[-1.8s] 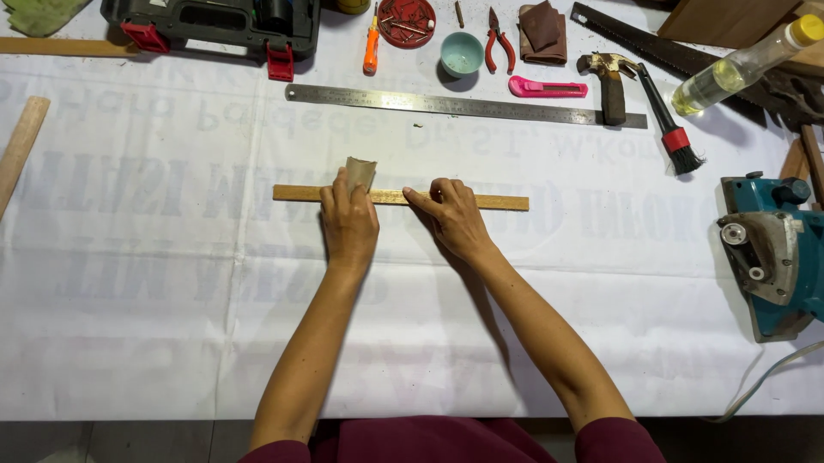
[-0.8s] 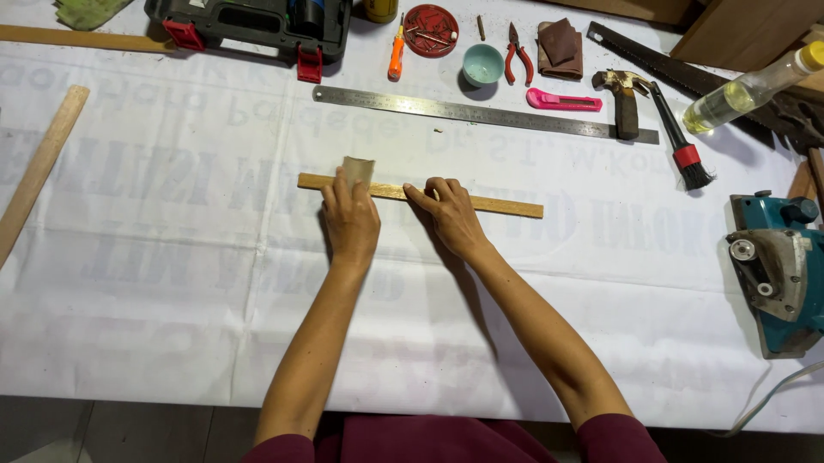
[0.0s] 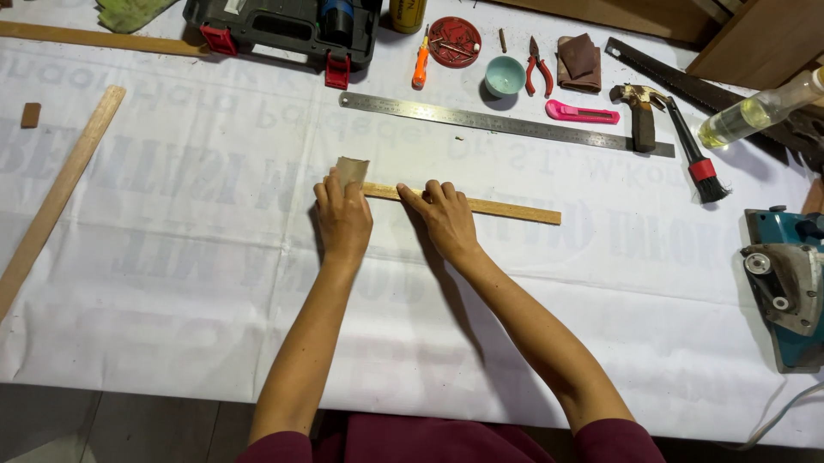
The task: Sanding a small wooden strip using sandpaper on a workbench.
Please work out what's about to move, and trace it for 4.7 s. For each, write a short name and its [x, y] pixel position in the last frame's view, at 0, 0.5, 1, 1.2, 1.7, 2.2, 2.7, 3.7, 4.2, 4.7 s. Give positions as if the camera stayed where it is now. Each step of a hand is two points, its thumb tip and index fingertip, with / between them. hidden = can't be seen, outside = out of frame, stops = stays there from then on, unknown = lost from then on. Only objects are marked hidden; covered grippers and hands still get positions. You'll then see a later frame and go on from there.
folded gray-brown sandpaper: [350, 177] [341, 180] [338, 178] [384, 183] [417, 185] [423, 191] [434, 188] [476, 191] [520, 197] [488, 198]
left hand: [364, 193]/[357, 184] [357, 195]/[348, 188] [351, 191]/[345, 190] [388, 198]/[380, 193] [426, 201]/[416, 191] [394, 197]/[400, 184] [394, 195]/[403, 184] [430, 218]/[439, 187] [440, 219]/[446, 191] [444, 221]/[451, 190]
right hand: [428, 206]/[400, 186] [426, 206]/[393, 187] [423, 203]/[393, 187] [421, 205]/[404, 188] [437, 214]/[431, 177] [403, 225]/[412, 183] [415, 219]/[413, 182] [453, 221]/[457, 187] [496, 228]/[501, 193] [471, 232]/[473, 197]

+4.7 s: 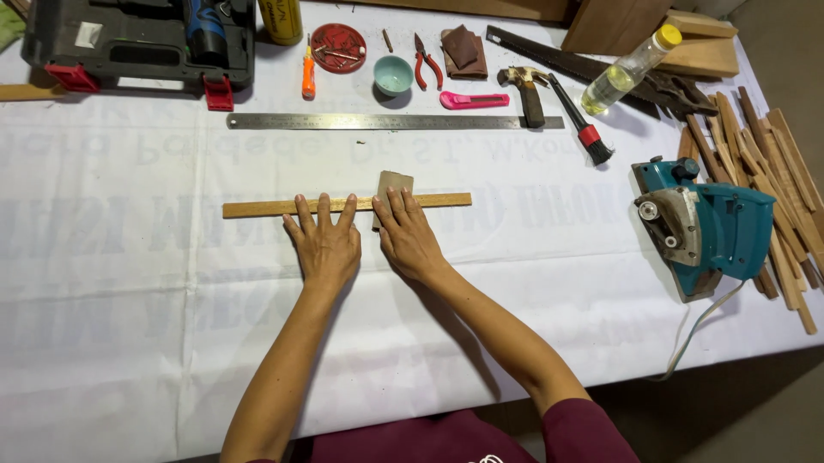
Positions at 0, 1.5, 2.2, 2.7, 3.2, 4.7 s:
small wooden strip: [350, 203] [357, 202] [370, 201] [375, 204] [370, 206] [356, 203]
folded gray-brown sandpaper: [393, 195] [456, 186] [452, 188] [460, 191] [460, 193] [367, 193]
left hand: [352, 227]/[352, 194] [378, 224]/[378, 192] [404, 216]/[392, 190] [480, 212]/[460, 191] [474, 215]/[464, 191] [389, 211]/[375, 191]
right hand: [383, 232]/[377, 197] [442, 218]/[440, 185] [442, 220]/[439, 186] [483, 203]/[483, 191] [479, 202]/[478, 191] [430, 202]/[406, 191]

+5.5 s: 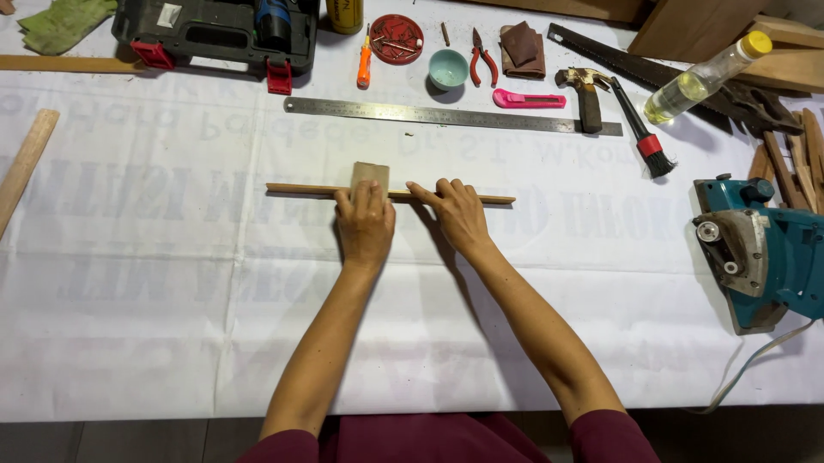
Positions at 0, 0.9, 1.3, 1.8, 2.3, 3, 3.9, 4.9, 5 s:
small wooden strip: [391, 194] [387, 196] [378, 195] stops
folded gray-brown sandpaper: [369, 184] [343, 184] [300, 185] [306, 188] [301, 188] [287, 195] [337, 186] [365, 191] [370, 191]
left hand: [384, 201]/[372, 182] [358, 202]/[345, 184] [320, 199]/[307, 183] [323, 204]/[309, 186] [318, 205]/[304, 188] [304, 206]/[298, 202] [351, 199]/[343, 189] [338, 218]/[337, 195] [335, 217]/[337, 194]
right hand: [440, 198]/[410, 183] [418, 201]/[397, 186] [392, 202]/[375, 183] [366, 202]/[336, 184] [363, 206]/[339, 186] [363, 208]/[341, 197] [371, 212]/[353, 178] [345, 225]/[350, 188] [353, 226]/[356, 189]

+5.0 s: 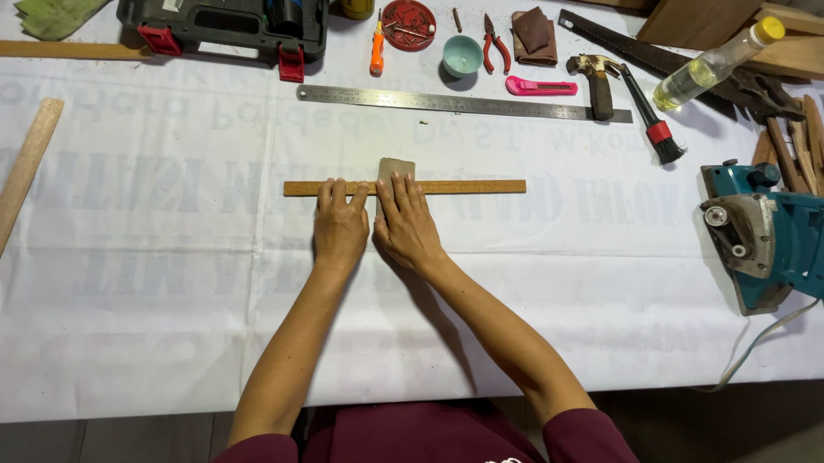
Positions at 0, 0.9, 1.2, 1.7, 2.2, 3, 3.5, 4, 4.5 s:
small wooden strip: [406, 188] [410, 183] [409, 187] [407, 187] [411, 186] [417, 188] [428, 186] stops
folded gray-brown sandpaper: [397, 181] [430, 180] [448, 182] [447, 180] [473, 179] [477, 181] [506, 181] [527, 184] [523, 179]
left hand: [363, 208]/[365, 184] [396, 207]/[400, 182] [399, 207]/[407, 181] [400, 204]/[408, 184] [396, 199]/[408, 184] [446, 205]/[458, 179] [466, 209]/[477, 183] [465, 206]/[479, 184] [506, 204]/[495, 178]
right hand: [379, 217]/[383, 179] [412, 216]/[416, 176] [436, 221]/[438, 179] [434, 214]/[440, 173] [457, 214]/[466, 174] [459, 216]/[467, 177] [491, 216]/[499, 178] [512, 218]/[521, 179] [519, 203]/[517, 176]

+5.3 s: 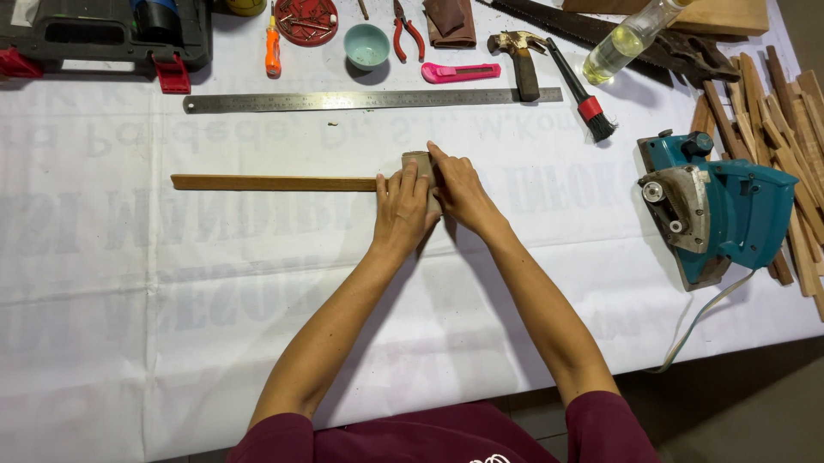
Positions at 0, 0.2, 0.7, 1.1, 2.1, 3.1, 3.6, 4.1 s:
small wooden strip: [306, 184] [305, 183] [298, 184] [297, 183] [290, 187] [283, 189] [286, 189] [278, 189]
folded gray-brown sandpaper: [420, 181] [417, 180] [406, 183] [389, 179] [303, 179] [248, 181] [237, 181] [266, 180]
left hand: [436, 214]/[426, 172] [437, 212]/[429, 165] [425, 210]/[408, 174] [413, 203]/[391, 174] [319, 200]/[313, 189] [269, 197]/[261, 188] [257, 199]/[249, 190] [280, 199]/[273, 190]
right hand: [436, 194]/[431, 142] [436, 190]/[428, 144] [430, 184]/[424, 164] [417, 195]/[410, 178] [376, 195]/[362, 181] [338, 197]/[310, 180] [335, 196]/[305, 181] [296, 205]/[277, 182]

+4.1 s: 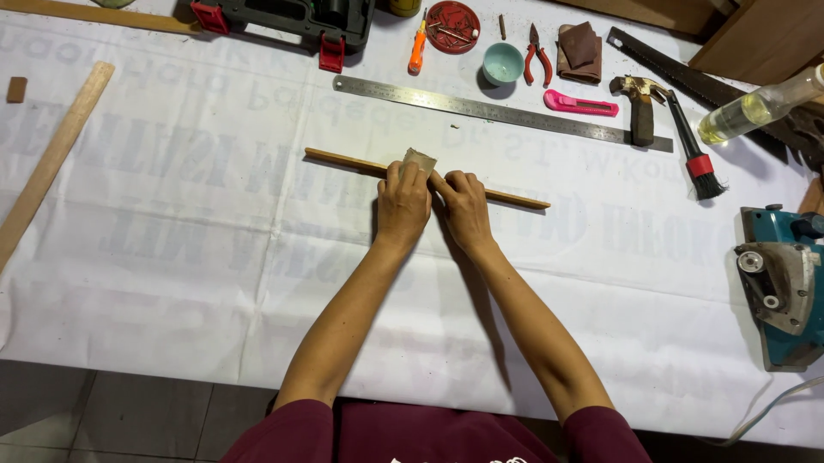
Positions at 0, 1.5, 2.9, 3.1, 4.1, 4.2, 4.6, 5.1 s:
folded gray-brown sandpaper: [416, 168] [331, 147] [324, 149] [358, 154] [412, 174] [409, 176] [407, 180] [416, 181]
left hand: [422, 188]/[420, 178] [344, 167]/[340, 159] [341, 162]/[336, 155] [362, 169]/[357, 159] [405, 183]/[411, 168] [394, 177]/[401, 164] [393, 169]/[398, 166] [404, 172]/[405, 170]
right hand: [435, 196]/[429, 172] [418, 184]/[394, 164] [402, 182]/[374, 158] [395, 182]/[379, 158] [414, 192]/[419, 157] [410, 191]/[419, 157] [404, 182]/[412, 162] [421, 179]/[423, 166]

